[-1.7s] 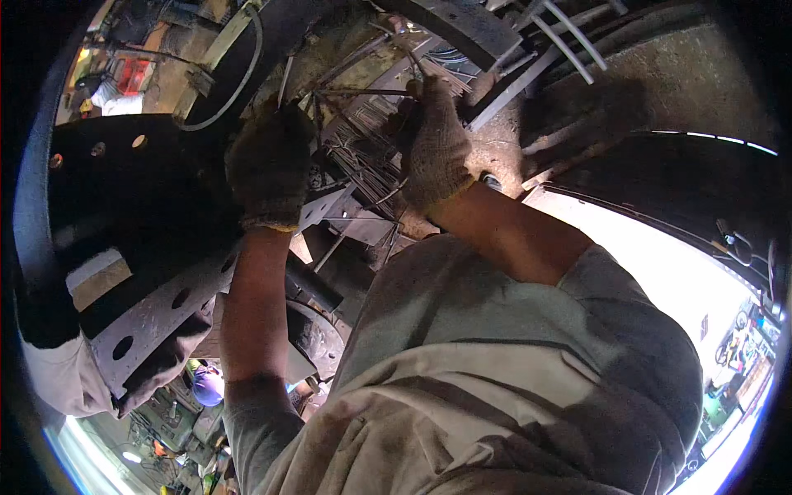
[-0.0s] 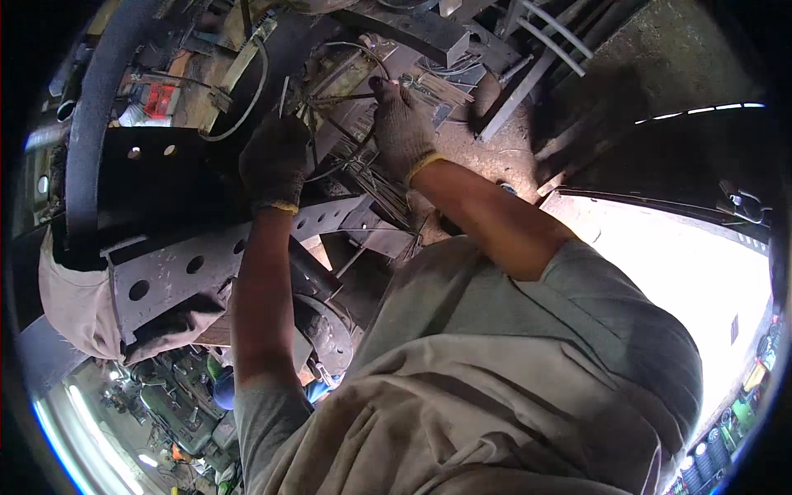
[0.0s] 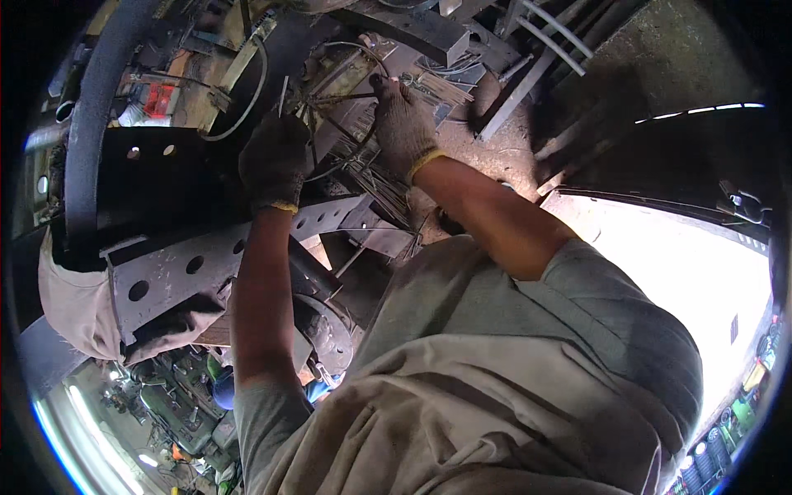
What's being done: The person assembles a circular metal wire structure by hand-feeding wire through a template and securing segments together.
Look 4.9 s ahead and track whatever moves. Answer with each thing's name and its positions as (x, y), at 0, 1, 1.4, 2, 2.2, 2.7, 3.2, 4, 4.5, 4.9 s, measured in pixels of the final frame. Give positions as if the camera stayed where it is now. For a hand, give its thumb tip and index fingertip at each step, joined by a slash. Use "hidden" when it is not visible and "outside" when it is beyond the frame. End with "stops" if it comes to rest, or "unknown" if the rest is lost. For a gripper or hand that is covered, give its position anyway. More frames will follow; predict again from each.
thin metal rod: (384, 69) (400, 70) (484, 57) (548, 81) (551, 59) hidden hidden hidden hidden hidden
thin metal rod: (282, 109) (273, 109) (292, 72) (493, 73) (493, 55) (557, 67) (505, 73) (432, 88) (434, 101) (427, 101)
left hand: (294, 130)/(288, 127) (298, 119)/(278, 114) (371, 101)/(371, 59) (501, 27)/(495, 18) (508, 30)/(499, 12) (319, 72)/(315, 31) (261, 92)/(252, 86) (290, 124)/(278, 106) (290, 124)/(280, 115) (298, 118)/(279, 115)
right hand: (378, 89)/(381, 86) (409, 87)/(398, 95) (524, 68)/(474, 94) (570, 138)/(579, 93) (532, 150)/(532, 106) (573, 123)/(548, 104) (570, 153)/(555, 118) (467, 119)/(453, 100) (459, 133)/(450, 121) (450, 114)/(431, 115)

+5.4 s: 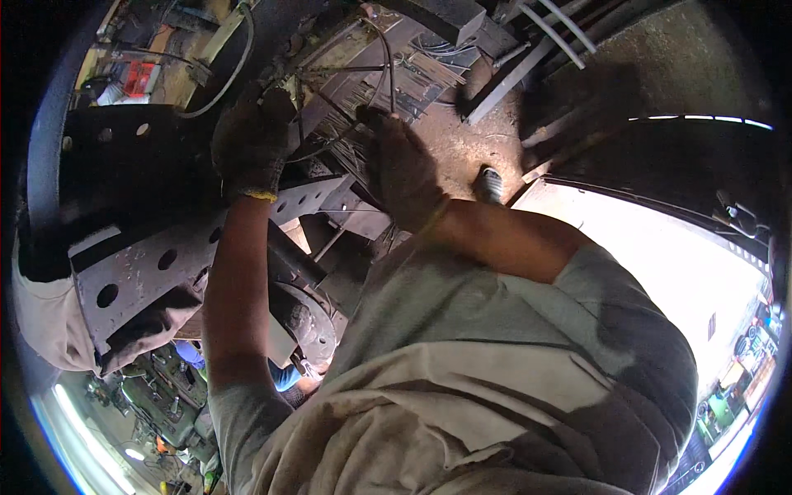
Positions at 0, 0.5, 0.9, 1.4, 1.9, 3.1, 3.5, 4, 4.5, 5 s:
thin metal rod: (392, 93) (398, 81) (393, 73) (396, 56) (386, 50) (404, 54) (489, 157) (481, 83) (443, 84) (443, 85)
left hand: (285, 96)/(268, 91) (283, 95)/(262, 90) (288, 96)/(266, 86) (287, 96)/(273, 92) (284, 96)/(269, 91) (426, 125)/(403, 109) (474, 174)/(451, 160) (286, 76)/(269, 58) (274, 93)/(263, 78) (279, 93)/(268, 94)
right hand: (364, 141)/(359, 119) (390, 107)/(376, 96) (369, 103)/(361, 93) (379, 68)/(369, 74) (369, 78)/(371, 78) (392, 158)/(375, 144) (497, 171)/(485, 115) (468, 79)/(449, 77) (419, 91)/(407, 82) (423, 80)/(404, 80)

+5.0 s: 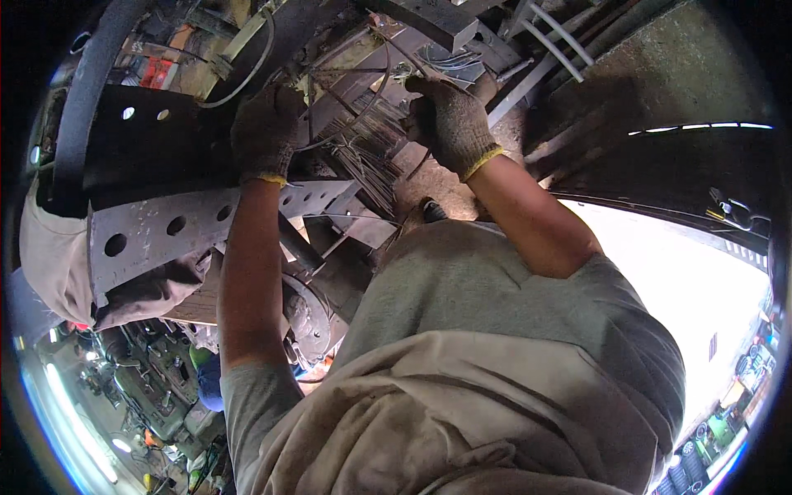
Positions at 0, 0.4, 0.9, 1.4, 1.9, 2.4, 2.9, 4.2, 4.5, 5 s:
thin metal rod: hidden hidden hidden hidden hidden hidden hidden (375, 90) (378, 88) (365, 121)
thin metal rod: (439, 89) (436, 88) (411, 76) (394, 70) (400, 64) (390, 60) (395, 54) (380, 78) (382, 79) (371, 127)
left hand: (291, 93)/(281, 93) (288, 104)/(285, 91) (299, 101)/(289, 93) (293, 105)/(290, 94) (304, 105)/(296, 91) (291, 104)/(288, 94) (297, 112)/(294, 95) (348, 136)/(354, 102) (338, 143)/(344, 116) (375, 98)/(348, 76)
right hand: (421, 84)/(404, 85) (422, 84)/(404, 86) (416, 72)/(385, 81) (380, 92)/(377, 80) (385, 77)/(375, 82) (385, 68)/(372, 77) (409, 49)/(376, 57) (369, 102)/(350, 101) (356, 111)/(346, 107) (380, 141)/(385, 139)

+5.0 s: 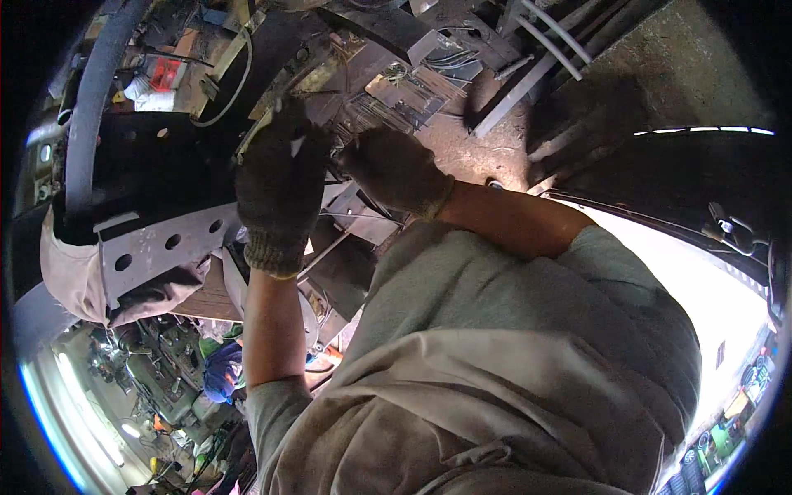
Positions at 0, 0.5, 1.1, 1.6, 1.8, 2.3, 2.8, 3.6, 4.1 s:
thin metal rod: (324, 148) (372, 188) (387, 241) (418, 260) (427, 265) (441, 274) (443, 278) (453, 202) (444, 193)
thin metal rod: (330, 153) (378, 193) (394, 244) (422, 259) (429, 263) (442, 270) (444, 274) (452, 198) (443, 186)
thin metal rod: hidden hidden hidden hidden hidden hidden hidden (437, 178) (453, 182)
left hand: (324, 131)/(301, 110) (359, 159)/(348, 141) (371, 221)/(373, 200) (447, 206)/(445, 196) (471, 229)/(471, 221) (471, 247)/(471, 242) (473, 253)/(471, 249) (428, 178)/(422, 162) (403, 144)/(402, 131)
right hand: (344, 163)/(352, 159) (404, 220)/(391, 204) (436, 255)/(418, 243) (464, 152)/(464, 149) (452, 119)/(454, 115) (431, 91)/(433, 87) (431, 98)/(433, 96) (507, 219)/(504, 214) (491, 203)/(478, 204)

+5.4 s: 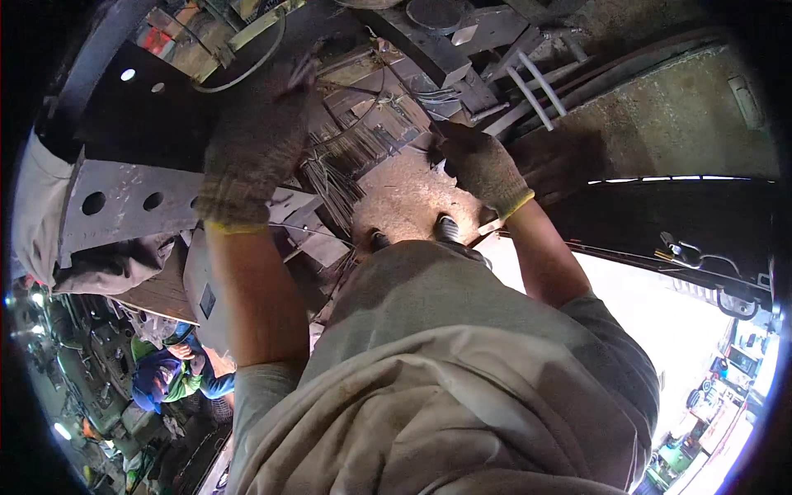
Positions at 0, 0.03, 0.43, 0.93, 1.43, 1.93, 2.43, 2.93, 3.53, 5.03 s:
thin metal rod: (295, 77) (293, 63) (204, 52) hidden hidden hidden hidden hidden hidden hidden
thin metal rod: (302, 78) (302, 64) (211, 50) hidden hidden hidden hidden hidden hidden hidden
thin metal rod: (427, 114) (428, 114) (423, 116) (408, 126) (390, 119) (385, 104) (393, 92) (389, 97) (389, 88) (430, 146)
left hand: (303, 92)/(296, 78) (305, 81)/(298, 64) (306, 54)/(310, 34) (292, 90)/(284, 80) (300, 81)/(282, 85) (305, 83)/(290, 78) (298, 87)/(283, 88) (295, 86)/(279, 83) (298, 96)/(291, 87) (393, 123)/(399, 98)
right hand: (446, 149)/(437, 126) (446, 153)/(438, 130) (439, 155)/(427, 133) (411, 145)/(397, 142) (372, 154)/(358, 132) (353, 118)/(351, 119) (374, 111)/(369, 99) (366, 108)/(367, 115) (369, 114)/(364, 98) (446, 164)/(434, 144)

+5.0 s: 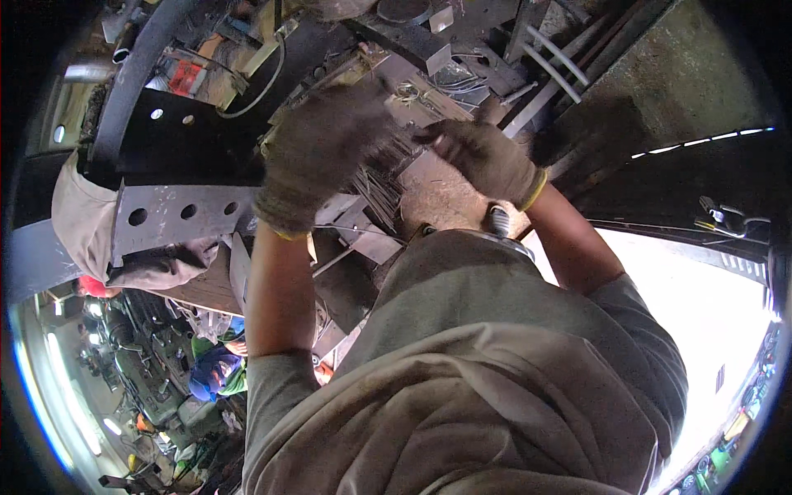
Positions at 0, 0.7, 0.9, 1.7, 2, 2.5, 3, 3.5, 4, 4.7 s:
thin metal rod: (418, 134) (423, 108) (415, 111) (416, 112) (417, 112) (417, 115) (401, 102) (389, 95) (392, 89) (390, 73)
left hand: (368, 120)/(369, 96) (306, 106)/(301, 91) (305, 110)/(298, 94) (303, 108)/(297, 99) (303, 110)/(297, 99) (303, 109)/(298, 100) (307, 110)/(303, 99) (306, 111)/(298, 100) (310, 117)/(304, 105) (313, 117)/(306, 102)
right hand: (437, 148)/(424, 131) (410, 117)/(396, 114) (410, 117)/(394, 115) (409, 119)/(395, 119) (414, 118)/(398, 120) (413, 117)/(397, 118) (406, 96)/(369, 102) (376, 108)/(372, 109) (384, 93)/(368, 96) (385, 81)/(377, 90)

